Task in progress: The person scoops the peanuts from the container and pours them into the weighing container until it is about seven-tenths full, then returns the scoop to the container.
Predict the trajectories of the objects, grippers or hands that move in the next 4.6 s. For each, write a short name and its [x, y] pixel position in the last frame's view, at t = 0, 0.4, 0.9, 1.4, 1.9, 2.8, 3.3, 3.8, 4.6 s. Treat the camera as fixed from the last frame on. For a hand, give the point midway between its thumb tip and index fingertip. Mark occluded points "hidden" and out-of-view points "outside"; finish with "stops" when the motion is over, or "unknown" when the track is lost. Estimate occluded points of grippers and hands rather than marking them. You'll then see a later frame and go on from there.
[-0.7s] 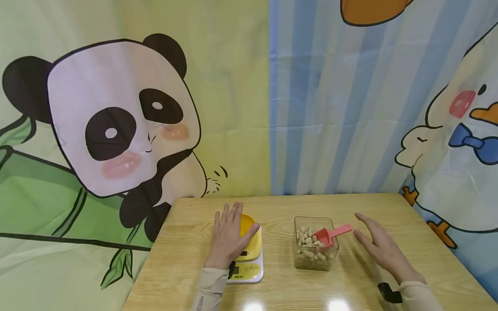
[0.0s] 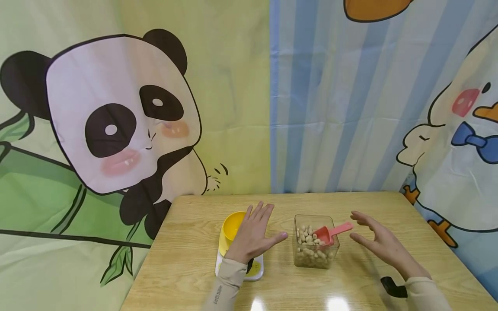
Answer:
left hand: [277, 220] [290, 224] [298, 229] [301, 230] stops
right hand: [350, 224] [345, 226] [338, 225] [336, 228] [336, 231] [336, 232] [330, 232] [335, 231] [340, 232]

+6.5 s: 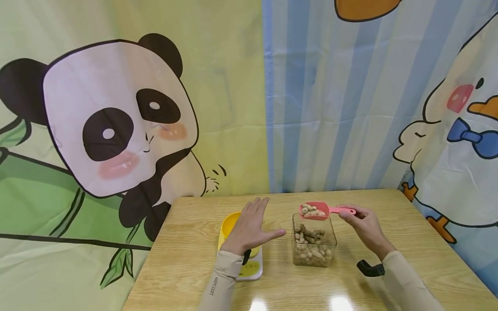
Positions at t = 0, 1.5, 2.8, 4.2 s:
pink plastic scoop: [325, 211] [303, 185] [270, 192] [259, 207]
scoopful of peanuts: [312, 210] [290, 187] [257, 195] [247, 216]
left hand: [274, 215] [235, 225] unknown
right hand: [339, 212] [316, 185] [281, 190] [266, 203]

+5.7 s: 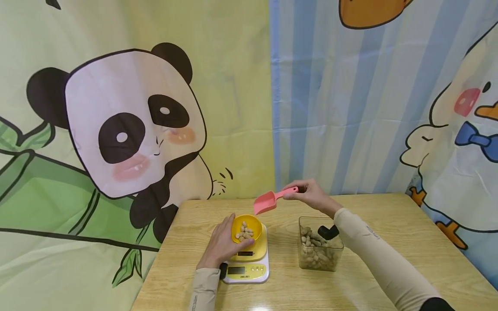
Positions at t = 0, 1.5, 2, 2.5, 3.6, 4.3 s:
pink plastic scoop: [274, 199] [313, 201] [321, 209] [329, 220] [327, 227] [324, 227]
left hand: [241, 227] [283, 226] [293, 229] [299, 231] [306, 233] [306, 232]
right hand: [283, 195] [325, 198] [334, 206] [341, 217] [334, 224] [331, 224]

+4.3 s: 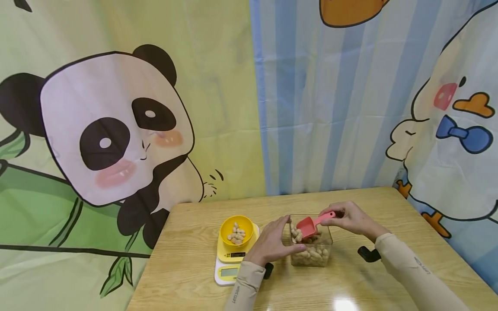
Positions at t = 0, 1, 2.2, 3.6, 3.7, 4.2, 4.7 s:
right hand: [321, 221] [324, 217] [319, 224] [325, 222] [326, 222] [329, 221] [332, 220]

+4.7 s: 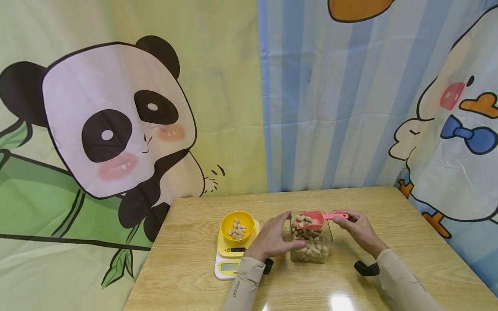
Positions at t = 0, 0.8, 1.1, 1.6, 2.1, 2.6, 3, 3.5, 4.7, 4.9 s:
pink plastic scoop: [321, 219] [322, 209] [321, 205] [319, 199] [314, 190] [301, 184] [289, 182] [276, 187] [260, 207] [259, 209]
scoopful of peanuts: [303, 221] [305, 211] [303, 207] [302, 200] [295, 193] [282, 186] [272, 185] [258, 192] [247, 216] [247, 218]
left hand: [297, 227] [289, 221] [275, 216] [246, 216] [233, 223] stops
right hand: [333, 218] [334, 208] [333, 204] [332, 198] [326, 189] [313, 181] [300, 179] [287, 185] [267, 202] [265, 204]

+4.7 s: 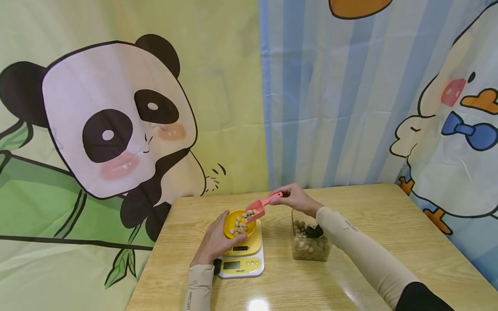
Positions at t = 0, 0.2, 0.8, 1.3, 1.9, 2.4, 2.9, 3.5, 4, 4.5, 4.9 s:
pink plastic scoop: [261, 206] [261, 208] [262, 209] [262, 205] [281, 193] [297, 188] [309, 190] [320, 200] [323, 210] [326, 216] [324, 219]
scoopful of peanuts: [248, 215] [248, 217] [241, 228] stops
left hand: [235, 223] [234, 223] [235, 224] [235, 224] [238, 219] [258, 214] unknown
right hand: [268, 201] [267, 203] [265, 205] [268, 201] [291, 189] [309, 185] [322, 187] [333, 197] [337, 205] [337, 210] [333, 214]

